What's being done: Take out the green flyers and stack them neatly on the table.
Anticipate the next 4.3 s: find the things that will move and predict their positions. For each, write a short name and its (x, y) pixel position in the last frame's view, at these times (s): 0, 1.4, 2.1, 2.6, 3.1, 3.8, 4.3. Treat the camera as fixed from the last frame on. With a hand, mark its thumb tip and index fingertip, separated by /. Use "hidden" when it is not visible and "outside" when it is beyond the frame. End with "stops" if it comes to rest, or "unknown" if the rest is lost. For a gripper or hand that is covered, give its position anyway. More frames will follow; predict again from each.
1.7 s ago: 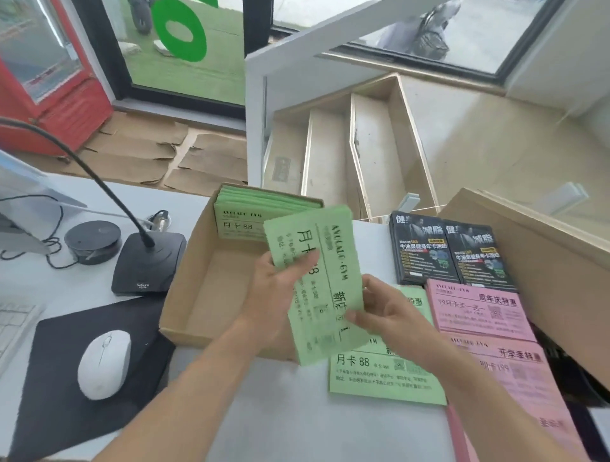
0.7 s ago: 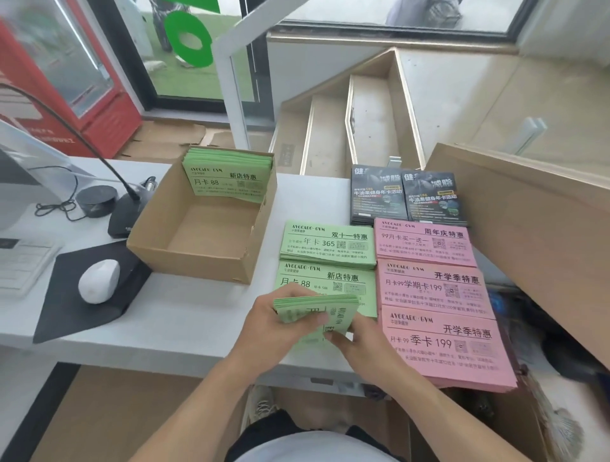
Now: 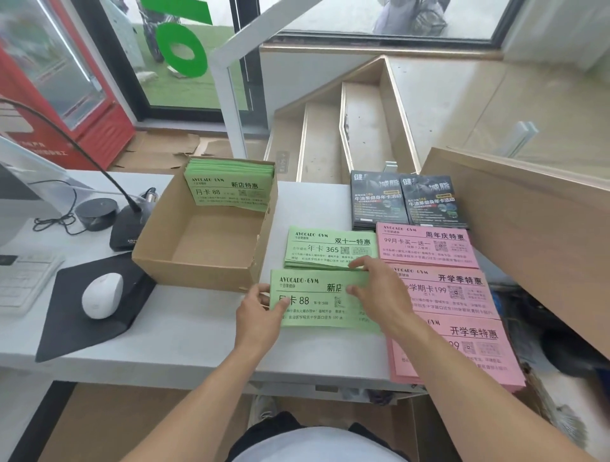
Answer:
left hand: (288, 297)/(276, 291) (302, 305)/(282, 275) (203, 205)/(196, 190) (220, 198)/(206, 185) (223, 195)/(206, 181) (213, 195)/(205, 186) (218, 193)/(208, 181)
right hand: (350, 286)/(351, 264) (335, 304)/(337, 290) (248, 210)/(246, 189) (243, 189)/(236, 164) (244, 194)/(237, 169) (246, 194)/(238, 186) (244, 192)/(230, 178)

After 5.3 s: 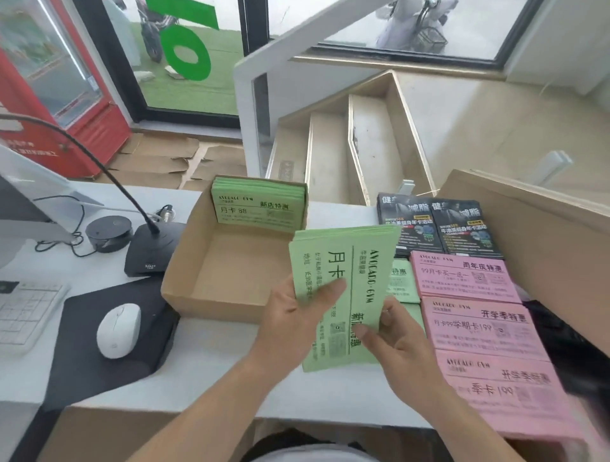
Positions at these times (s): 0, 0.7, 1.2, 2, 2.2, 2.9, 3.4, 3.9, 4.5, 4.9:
bundle of green flyers: (341, 293) (390, 368) (387, 369) (369, 271) (368, 275) (370, 275) (371, 274) (377, 280) stops
left hand: (338, 288)/(345, 272) (409, 384)/(408, 358) (408, 360)/(392, 349) (327, 272)/(325, 247) (325, 277)/(324, 253) (343, 272)/(328, 255) (360, 271)/(347, 252) (261, 221)/(255, 206) (252, 219)/(235, 208) (254, 216)/(236, 208)
right hand: (358, 329)/(356, 310) (396, 388)/(387, 364) (398, 391)/(395, 377) (398, 260)/(403, 241) (395, 263)/(395, 246) (376, 289)/(379, 273) (382, 282)/(385, 271) (311, 230)/(301, 215) (279, 216)/(273, 190) (287, 222)/(276, 201)

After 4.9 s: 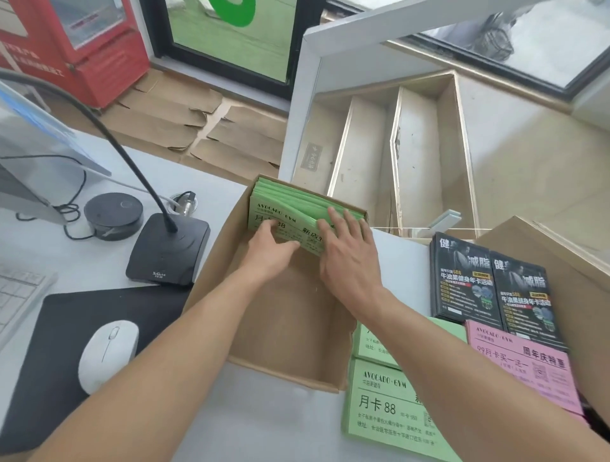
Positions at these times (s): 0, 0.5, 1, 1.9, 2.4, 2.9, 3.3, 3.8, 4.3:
bundle of green flyers: (297, 227) (303, 230) (381, 344) outside (423, 460) (411, 413) (382, 384) (385, 381) (395, 380)
left hand: (296, 239)/(274, 219) (289, 223)/(270, 215) (407, 343)/(404, 320) outside outside (382, 425)/(382, 408) (381, 440)/(365, 388) (404, 445)/(374, 380) (352, 319)/(347, 286)
right hand: (335, 255)/(325, 224) (336, 250)/(322, 231) (399, 414)/(393, 378) outside outside (477, 442)/(495, 425) (433, 420)/(439, 393) (418, 460)/(419, 418) (369, 310)/(366, 280)

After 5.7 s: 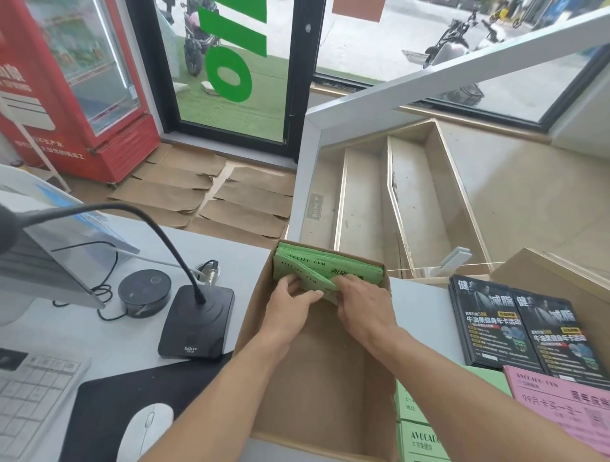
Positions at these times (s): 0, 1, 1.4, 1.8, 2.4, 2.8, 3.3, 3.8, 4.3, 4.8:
bundle of green 365 flyers: (313, 276) outside outside outside outside outside outside outside outside outside
bundle of green flyers: hidden (334, 284) (334, 284) (334, 284) (334, 284) (334, 284) (334, 284) (334, 284) (334, 284) (317, 273)
left hand: (326, 291)/(305, 274) outside outside outside (436, 457)/(423, 423) outside/(426, 447) outside/(418, 439) outside/(393, 418) (416, 415)/(396, 371) (318, 302)/(295, 280)
right hand: (344, 290)/(332, 281) outside outside outside outside/(534, 428) outside/(528, 433) outside/(492, 436) outside/(486, 447) (437, 391)/(439, 347) (341, 292)/(337, 252)

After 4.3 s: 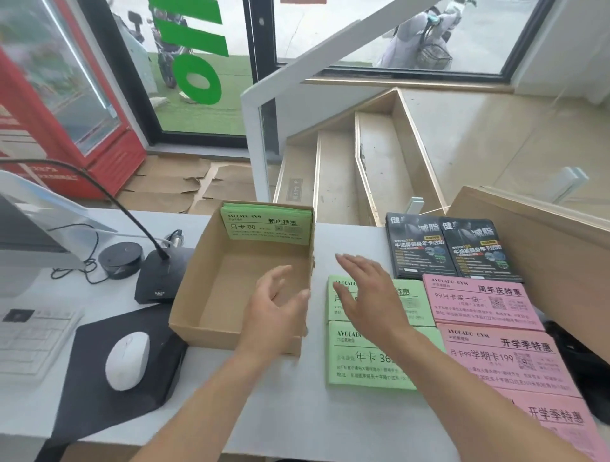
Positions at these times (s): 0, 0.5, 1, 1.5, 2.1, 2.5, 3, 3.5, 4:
bundle of green flyers: (267, 226) (255, 221) (252, 223) (252, 210) (316, 327) (405, 437) (403, 431) (404, 433) (405, 410)
left hand: (307, 292)/(293, 266) (252, 240)/(237, 229) (254, 236)/(243, 224) (246, 221)/(236, 213) (297, 284)/(296, 276) (354, 410)/(343, 362) (358, 427)/(350, 414) (350, 423)/(342, 402) (348, 398)/(350, 379)
right hand: (336, 282)/(339, 252) (275, 232)/(270, 201) (282, 230)/(272, 228) (282, 205)/(271, 195) (340, 322)/(329, 301) (420, 413)/(402, 391) (429, 440)/(421, 405) (434, 438)/(430, 410) (446, 406)/(445, 390)

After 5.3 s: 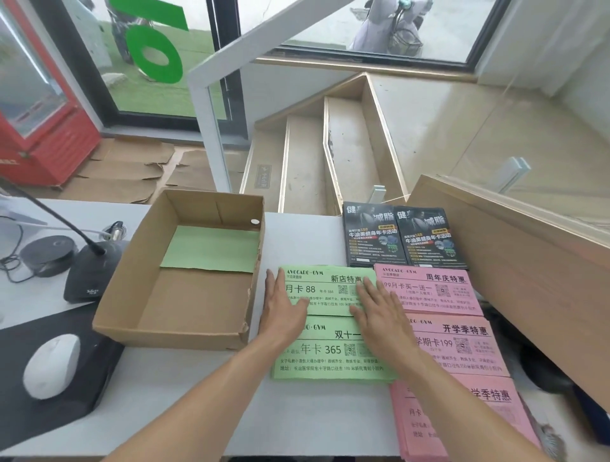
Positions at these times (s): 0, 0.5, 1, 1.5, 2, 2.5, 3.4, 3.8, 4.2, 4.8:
bundle of green flyers: (212, 250) (212, 250) (210, 241) (212, 240) (211, 243) (207, 226) (308, 340) (332, 406) (336, 409) (336, 360)
left hand: (305, 295)/(280, 264) (179, 270)/(173, 244) (165, 267)/(178, 243) (171, 238)/(163, 206) (161, 248)/(174, 226) (169, 245)/(175, 225) (265, 340)/(278, 326) (295, 416)/(299, 401) (315, 421)/(308, 412) (293, 355)/(288, 332)
right hand: (354, 303)/(360, 279) (211, 262)/(203, 239) (228, 255)/(213, 240) (229, 226)/(215, 217) (214, 257)/(204, 231) (222, 225)/(209, 211) (337, 347)/(339, 328) (372, 421)/(381, 412) (377, 421)/(381, 419) (381, 349)/(391, 326)

